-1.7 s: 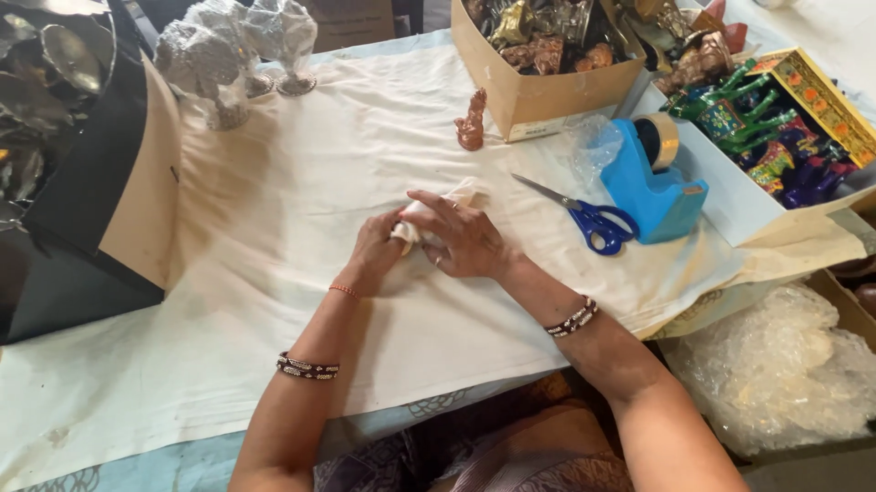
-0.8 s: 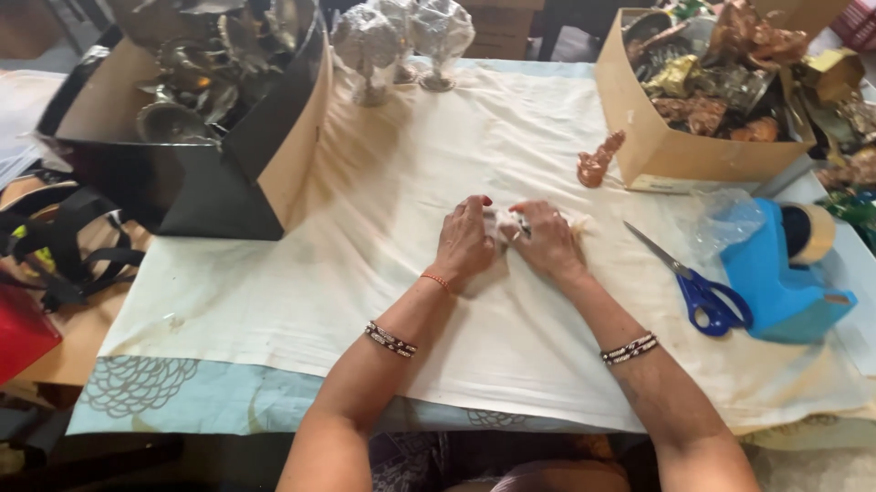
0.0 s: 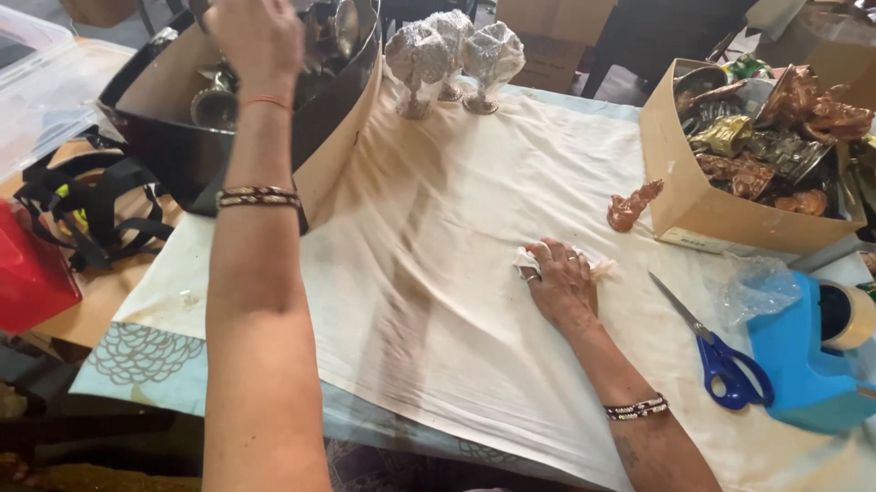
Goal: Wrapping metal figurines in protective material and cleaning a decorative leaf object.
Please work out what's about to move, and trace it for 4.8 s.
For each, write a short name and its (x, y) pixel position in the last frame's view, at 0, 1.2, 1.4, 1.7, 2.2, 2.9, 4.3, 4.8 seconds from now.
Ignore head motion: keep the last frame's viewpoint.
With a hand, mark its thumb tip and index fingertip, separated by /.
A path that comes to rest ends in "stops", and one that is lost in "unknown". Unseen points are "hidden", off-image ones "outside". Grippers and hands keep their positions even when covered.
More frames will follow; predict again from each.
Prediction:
white wiping cloth: (547, 261) (552, 259) (553, 261) (559, 263) (558, 262) (544, 262) (506, 275) (505, 289)
dark metal peacock figurine with leaf-like fan tail: hidden hidden (385, 103) (482, 271) (481, 227) (489, 211) (505, 221) (506, 224)
left hand: outside outside (365, 32)/(350, 53) (512, 225)/(485, 227) (522, 236)/(513, 216) (516, 247)/(450, 188) (516, 250)/(482, 212) (510, 253)/(486, 214)
right hand: (524, 271)/(530, 248) (520, 266)/(527, 245) (522, 268)/(528, 246) (520, 261)/(528, 242) (522, 265)/(526, 242) (526, 268)/(542, 232) (520, 280)/(503, 265) (512, 291)/(500, 270)

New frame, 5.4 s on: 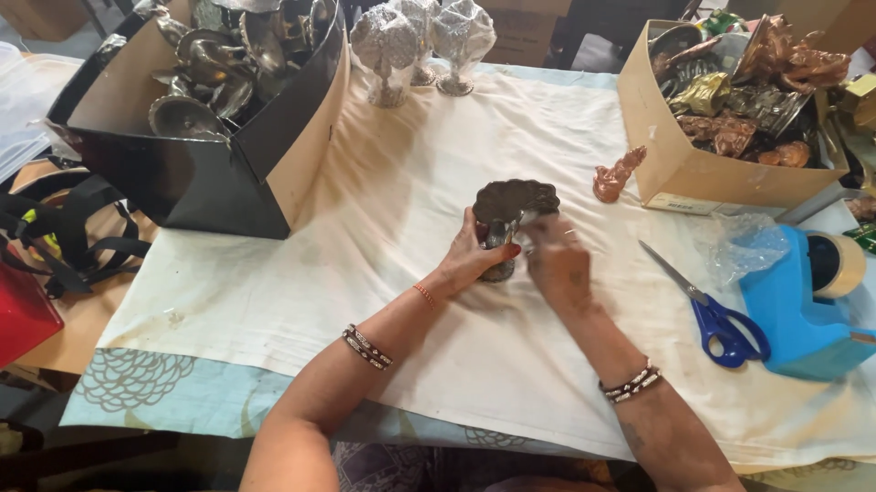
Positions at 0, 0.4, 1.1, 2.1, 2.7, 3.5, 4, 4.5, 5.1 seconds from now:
white wiping cloth: (534, 235) (523, 248) (539, 215) (535, 224) (540, 216) (514, 184) (525, 195) (536, 186) (522, 202)
dark metal peacock figurine with leaf-like fan tail: (512, 219) (513, 220) (509, 218) (510, 220) (511, 224) (504, 174) (518, 170) (500, 173) (492, 197)
left hand: (517, 249)/(494, 211) (517, 250)/(492, 210) (520, 248)/(497, 205) (519, 250)/(495, 209) (504, 224)/(494, 224) (484, 159)/(489, 159) (511, 164)/(483, 155) (507, 164)/(486, 163) (497, 212)/(472, 193)
right hand: (536, 245)/(522, 228) (522, 265)/(515, 241) (555, 223)/(549, 200) (555, 231)/(541, 212) (553, 220)/(550, 204) (516, 200)/(511, 176) (516, 203)/(517, 187) (546, 194)/(554, 178) (515, 221)/(511, 206)

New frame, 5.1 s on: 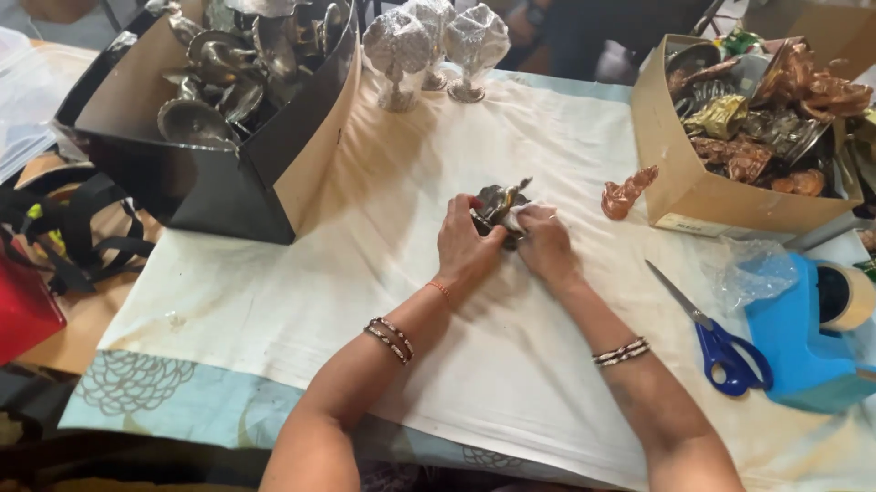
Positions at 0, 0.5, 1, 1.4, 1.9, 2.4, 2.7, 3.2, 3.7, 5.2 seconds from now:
white wiping cloth: (528, 216) (538, 215) (528, 222) (565, 179) (544, 215) (515, 259) (525, 241) (522, 237) (485, 209) (515, 250)
dark metal peacock figurine with leaf-like fan tail: (498, 210) (504, 211) (495, 206) (512, 226) (513, 234) (506, 227) (505, 225) (508, 222) (498, 241) (509, 223)
left hand: (503, 226)/(478, 205) (495, 225)/(475, 202) (503, 225)/(472, 191) (488, 236)/(476, 204) stops
right hand: (519, 234)/(517, 219) (536, 227)/(527, 211) (541, 238)/(531, 222) (562, 177)/(563, 161) (553, 220)/(540, 217) (516, 273)/(511, 257) (532, 258)/(520, 242) (529, 260)/(521, 240) (487, 209)/(494, 198) (534, 269)/(516, 255)

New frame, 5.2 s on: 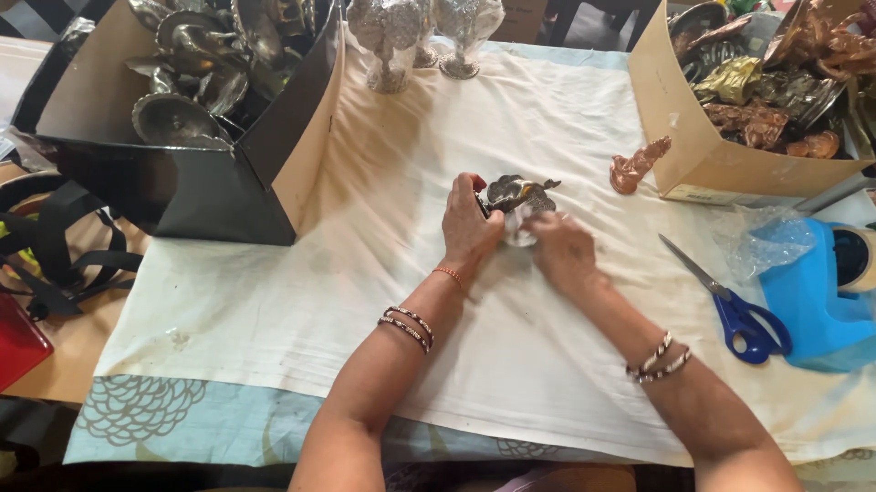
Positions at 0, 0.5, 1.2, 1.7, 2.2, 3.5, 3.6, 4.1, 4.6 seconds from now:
white wiping cloth: (521, 225) (517, 254) (499, 168) (529, 200) (552, 210) (532, 181) (521, 177) (564, 200) (545, 193)
dark metal peacock figurine with leaf-like fan tail: (516, 198) (521, 207) (522, 216) (502, 203) (515, 199) (526, 211) (524, 210) (532, 206) (525, 214)
left hand: (492, 211)/(479, 184) (492, 211)/(480, 185) (495, 211)/(482, 186) (498, 205)/(482, 186) (494, 209)/(482, 185) (497, 209)/(491, 179) (496, 207)/(489, 179) (500, 203)/(502, 168) (491, 205)/(498, 169)
right hand: (542, 243)/(522, 230) (545, 260)/(520, 248) (511, 173)/(514, 179) (536, 228)/(517, 213) (546, 232)/(526, 213) (529, 177)/(533, 185) (530, 174)/(536, 182) (577, 190)/(569, 193) (546, 220)/(537, 185)

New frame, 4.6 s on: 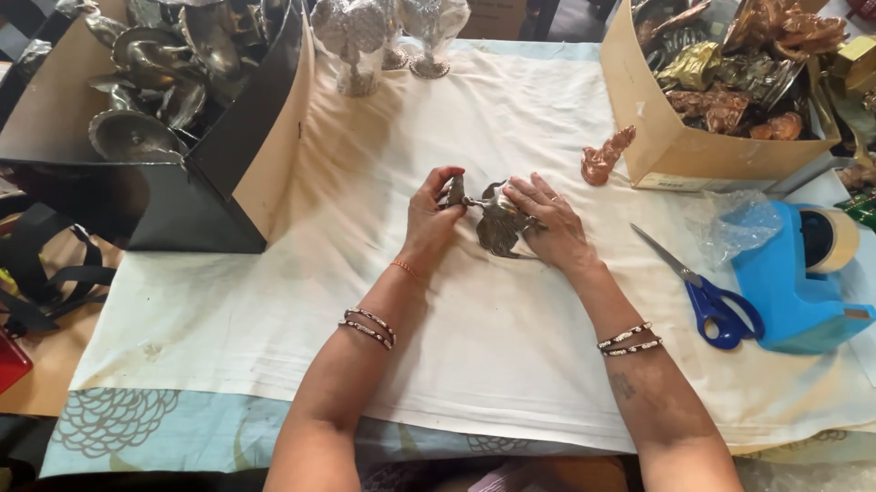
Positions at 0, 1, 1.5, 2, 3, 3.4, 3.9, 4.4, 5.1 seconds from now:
white wiping cloth: (513, 194) (551, 248) (554, 248) (504, 225) (538, 219) (549, 218) (547, 223) (568, 180) (540, 194)
dark metal peacock figurine with leaf-like fan tail: (494, 216) (499, 205) (504, 223) (490, 219) (506, 202) (513, 214) (501, 217) (517, 203) (507, 210)
left hand: (460, 209)/(465, 173) (475, 193)/(476, 166) (455, 175)/(470, 156) (501, 242)/(506, 190) (510, 234)/(497, 188) (521, 234)/(518, 218) (491, 211)/(485, 187) (512, 220)/(490, 212) (486, 181)/(458, 143)
right hand: (517, 221)/(505, 187) (563, 236)/(557, 218) (563, 233)/(560, 212) (524, 227)/(516, 213) (490, 234)/(482, 232) (563, 195)/(557, 177) (580, 180)/(569, 183) (577, 181)/(582, 174) (546, 193)/(545, 188)

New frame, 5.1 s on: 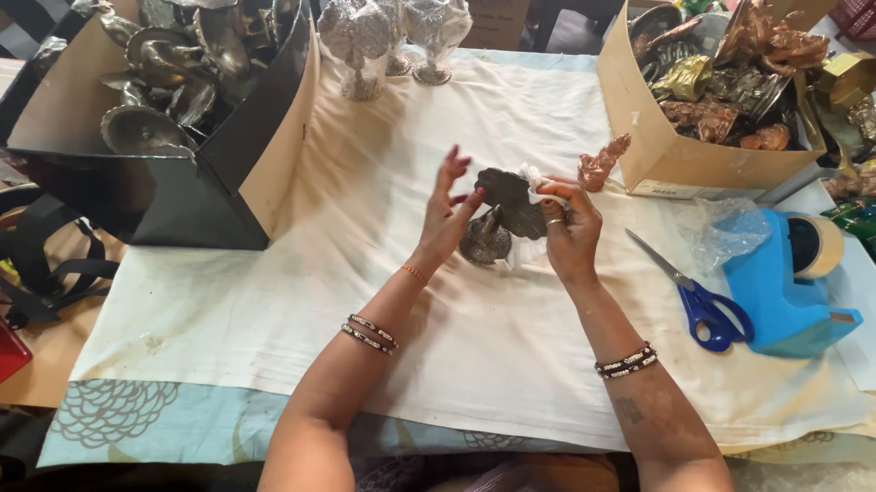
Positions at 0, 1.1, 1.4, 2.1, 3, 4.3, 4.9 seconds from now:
white wiping cloth: (537, 198) (503, 250) (507, 240) (484, 263) (522, 212) (524, 206) (503, 210)
left hand: (483, 184)/(457, 146) (471, 197)/(470, 192) (473, 198)/(473, 195) (478, 200)/(477, 192) (477, 201)/(476, 193) (479, 202)/(479, 194) (473, 200)/(470, 196)
right hand: (542, 197)/(542, 192) (509, 253)/(501, 238) (510, 248)/(509, 236) (508, 275)/(485, 259) (526, 208)/(518, 189) (539, 188)/(534, 186) (518, 211)/(509, 206)

